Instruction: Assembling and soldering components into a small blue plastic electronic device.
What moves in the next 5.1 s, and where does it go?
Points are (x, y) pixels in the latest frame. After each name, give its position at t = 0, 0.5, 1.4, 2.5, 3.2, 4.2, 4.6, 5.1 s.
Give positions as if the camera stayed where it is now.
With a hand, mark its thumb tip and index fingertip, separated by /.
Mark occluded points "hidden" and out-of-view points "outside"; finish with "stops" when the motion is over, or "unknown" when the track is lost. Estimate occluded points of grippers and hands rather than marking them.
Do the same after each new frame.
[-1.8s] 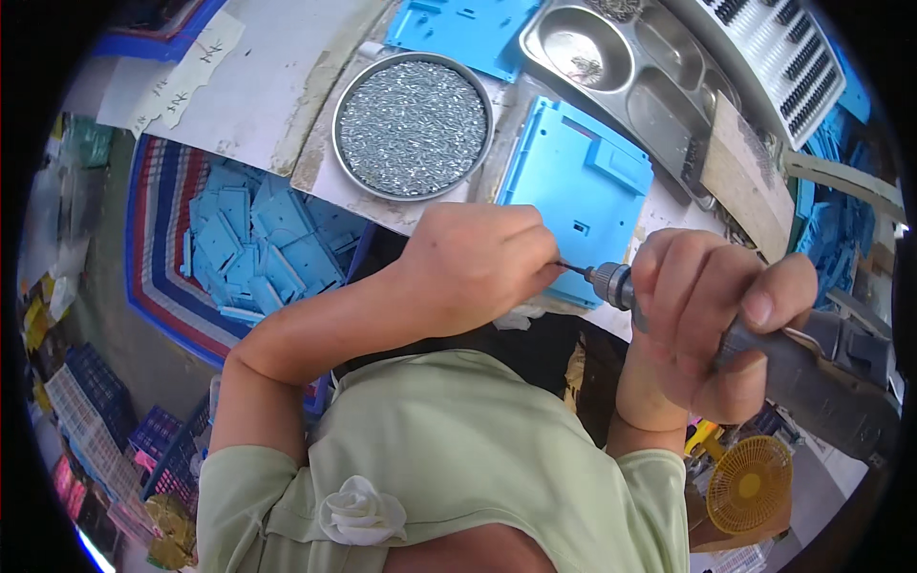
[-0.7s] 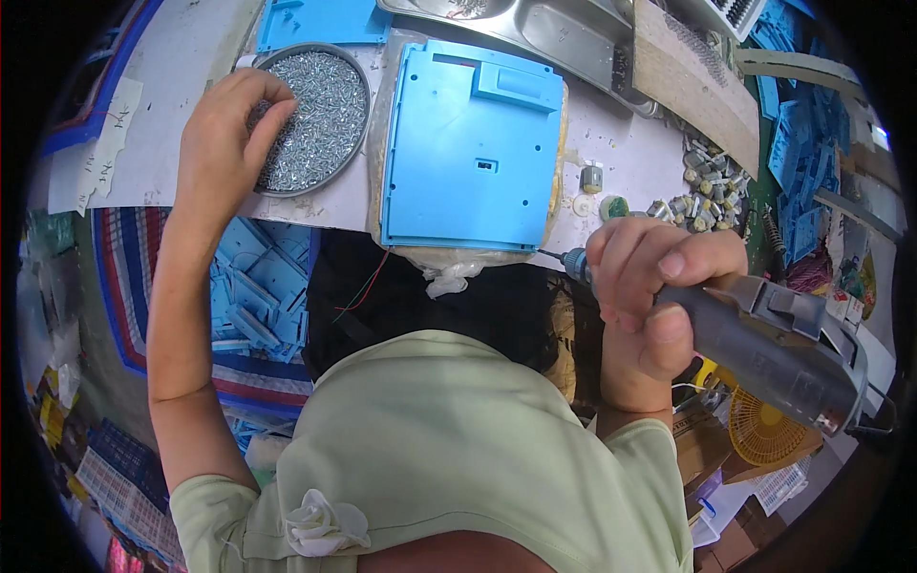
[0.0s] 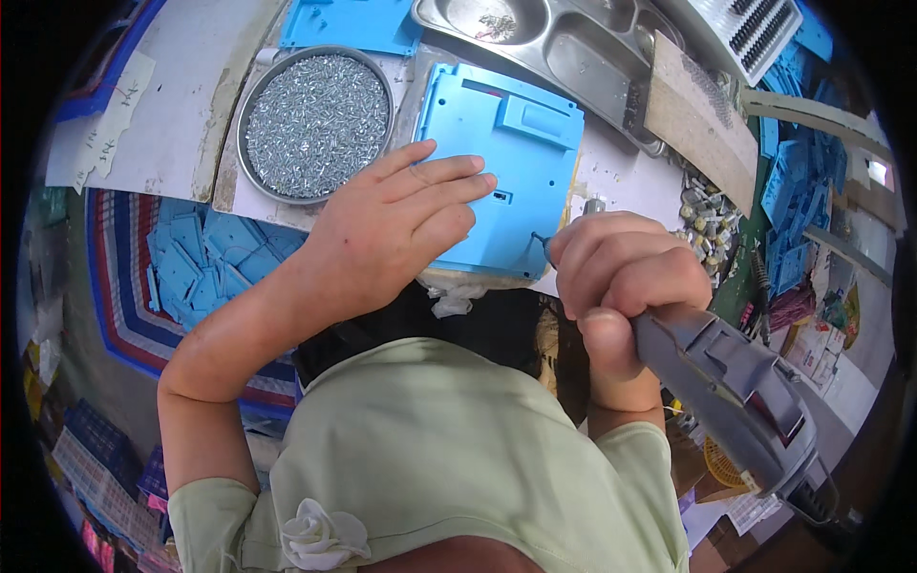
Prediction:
gray electric screwdriver: (709, 370) (747, 265) (736, 312) (676, 26) outside (620, 6) (734, 154) (609, 251)
left hand: (448, 234)/(452, 221) (445, 235)/(458, 219) (445, 233)/(461, 213) (428, 166)/(420, 151) (331, 145)/(328, 125) (338, 135)/(328, 128) (407, 201)/(387, 182) (412, 212)/(396, 198)
right hand: (572, 332)/(615, 303) (624, 226)/(657, 208) (635, 335)/(659, 285) (772, 76)/outside outside (461, 12)/(479, 13) (743, 403)/(663, 113) (600, 390)/(524, 153)

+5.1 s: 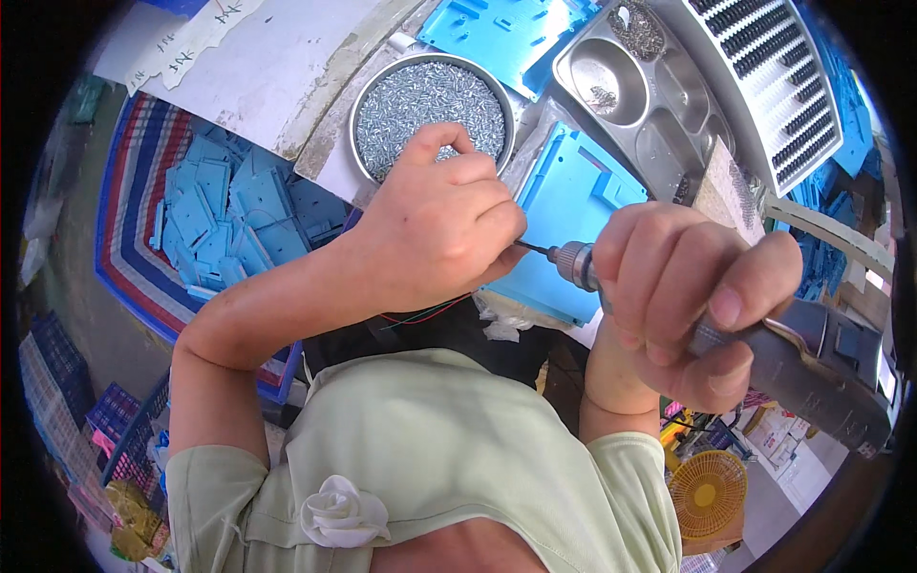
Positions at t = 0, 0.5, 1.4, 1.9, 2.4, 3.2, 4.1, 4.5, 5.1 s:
gray electric screwdriver: (752, 347) (720, 319) (683, 308) (706, 389) (629, 431) (753, 325) (796, 353) (804, 314) (836, 290)
closed blue plastic device: (570, 222) (570, 222) (570, 222) (570, 222) (570, 222) (570, 222) (191, 178) (199, 202) (210, 230)
left hand: (504, 245)/(505, 232) (437, 228)/(419, 226) (481, 271)/(484, 256) (483, 259)/(500, 250) (411, 247)/(462, 187) (539, 272)/(576, 248) (179, 209)/(169, 212) (188, 79)/(154, 76) unknown
right hand: (738, 391)/(733, 303) (666, 323)/(660, 255) (537, 276)/(586, 246) (668, 427)/(671, 341) (504, 411)/(548, 364) (741, 279)/(732, 268) (788, 337)/(789, 310) (785, 279)/(785, 263) (801, 316)/(824, 319)

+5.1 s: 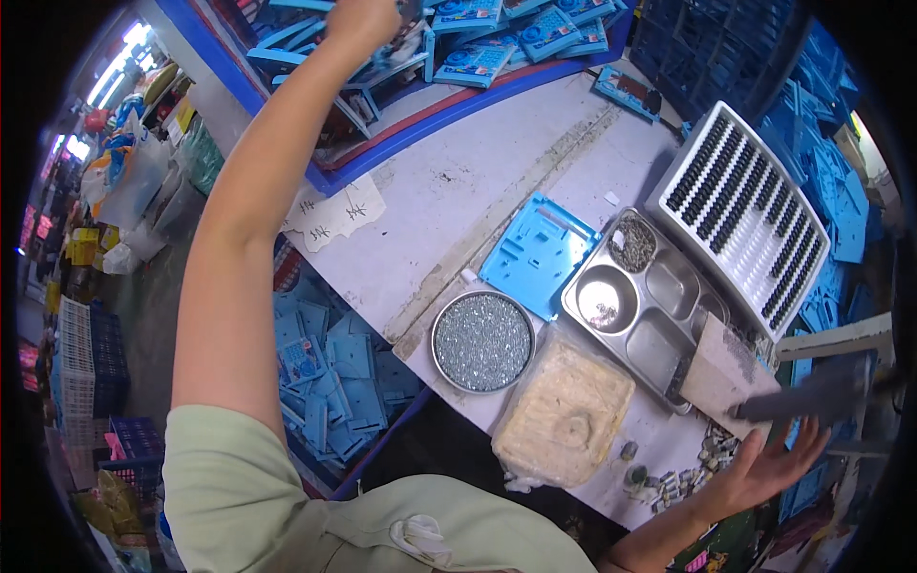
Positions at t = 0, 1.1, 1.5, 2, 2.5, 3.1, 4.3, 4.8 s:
gray electric screwdriver: (810, 395) (798, 356) (793, 342) stops
open blue device with circuit board and wires: (397, 21) (564, 407) (567, 408) (570, 407) (568, 406) (570, 415) stops
left hand: (385, 14)/(377, 8) (516, 467)/(541, 449) (519, 466)/(542, 448) (518, 467)/(543, 448) (518, 469)/(541, 450) (522, 474)/(547, 450) (489, 457)/(499, 449) (483, 462)/(490, 451)
right hand: (762, 435)/(802, 426) (619, 394)/(628, 375) (596, 411)/(602, 408) (597, 408)/(601, 408) (599, 411)/(598, 404) (615, 478)/(617, 476) (640, 416)/(649, 405) (782, 252)/(790, 246)

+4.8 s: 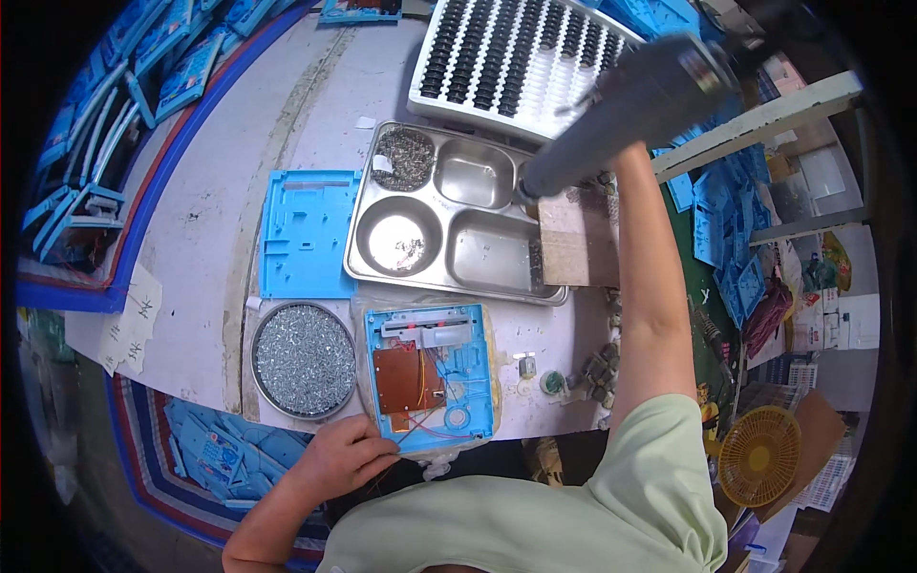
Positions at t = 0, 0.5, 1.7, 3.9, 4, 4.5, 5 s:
small round black speaker: hidden hidden (454, 416) (473, 431) stops
white plastic latch piece: hidden hidden hidden (530, 324) (535, 310) (522, 245) (530, 258)
left hand: (393, 463)/(390, 451) (389, 456)/(386, 444) (389, 452)/(395, 439) (417, 221)/(410, 209) (420, 220)/(413, 208) (466, 260)/(449, 269) (476, 242)/(465, 253)
right hand: (599, 83)/(606, 74) (594, 119)/(596, 109) (466, 415)/(457, 404) (534, 340)/(529, 316) (520, 317)/(512, 295) (475, 253)/(474, 252) (482, 260)/(488, 238)

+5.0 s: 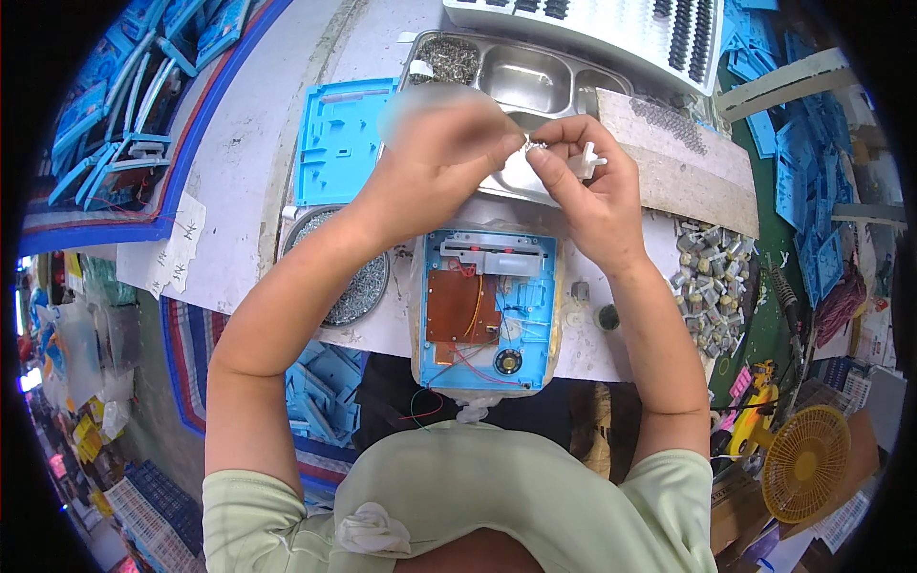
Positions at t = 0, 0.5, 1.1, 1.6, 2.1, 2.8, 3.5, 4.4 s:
white plastic latch piece: (585, 162) (576, 188) (542, 161) (501, 356) (514, 396) (645, 360) (545, 340) (527, 330)
small metal spring: (527, 145) (521, 161) (506, 271) (492, 353) (554, 349) (631, 342) hidden hidden
left hand: (516, 134)/(507, 150) (515, 116)/(501, 168) (486, 147)/(444, 163) (477, 359)/(483, 350) (482, 396)/(489, 387) (523, 326)/(523, 317) (479, 314)/(482, 303) (481, 329)/(487, 316)
right hand: (527, 158)/(535, 136) (521, 175)/(535, 153) (542, 168)/(554, 149) (516, 362)/(510, 346) (525, 411)/(514, 376) (661, 378)/(633, 339) (554, 352)/(560, 331) (545, 331)/(550, 309)

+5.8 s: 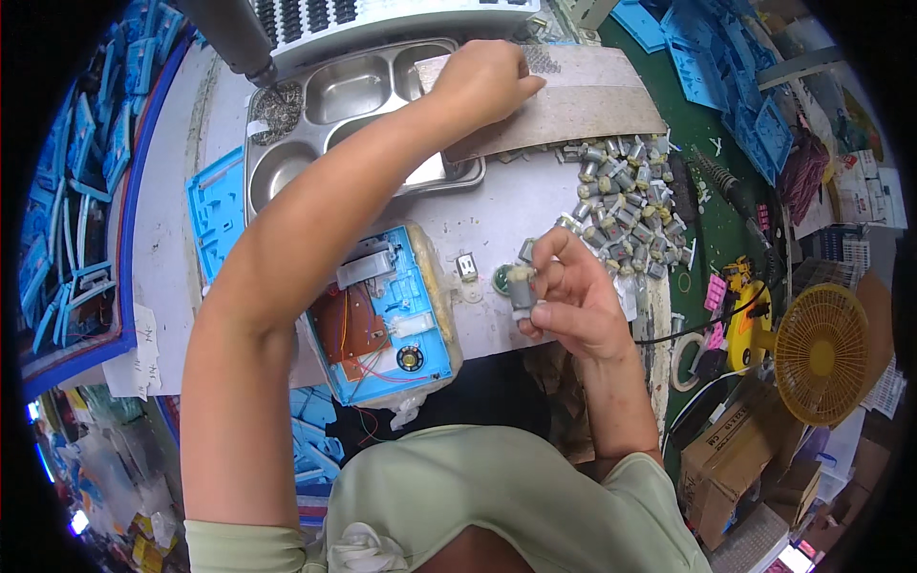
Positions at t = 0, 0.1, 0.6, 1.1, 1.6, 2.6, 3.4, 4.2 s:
small gray cylindrical component: (521, 292) (535, 297) (536, 259) (495, 294) (442, 337) (419, 366) (460, 281) (405, 285)
left hand: (534, 85)/(517, 73) (534, 88)/(519, 75) (545, 105)/(542, 94) (385, 361)/(391, 355) (412, 369)/(416, 355) (409, 371)/(399, 360) (406, 347)/(409, 333) (320, 339)/(315, 324)
right hand: (535, 310)/(523, 269) (542, 316)/(521, 252) (550, 281)/(537, 250) (531, 282)/(509, 259) (442, 361)/(420, 311) (435, 371)/(416, 360) (456, 302)/(454, 273) (422, 295)/(402, 272)

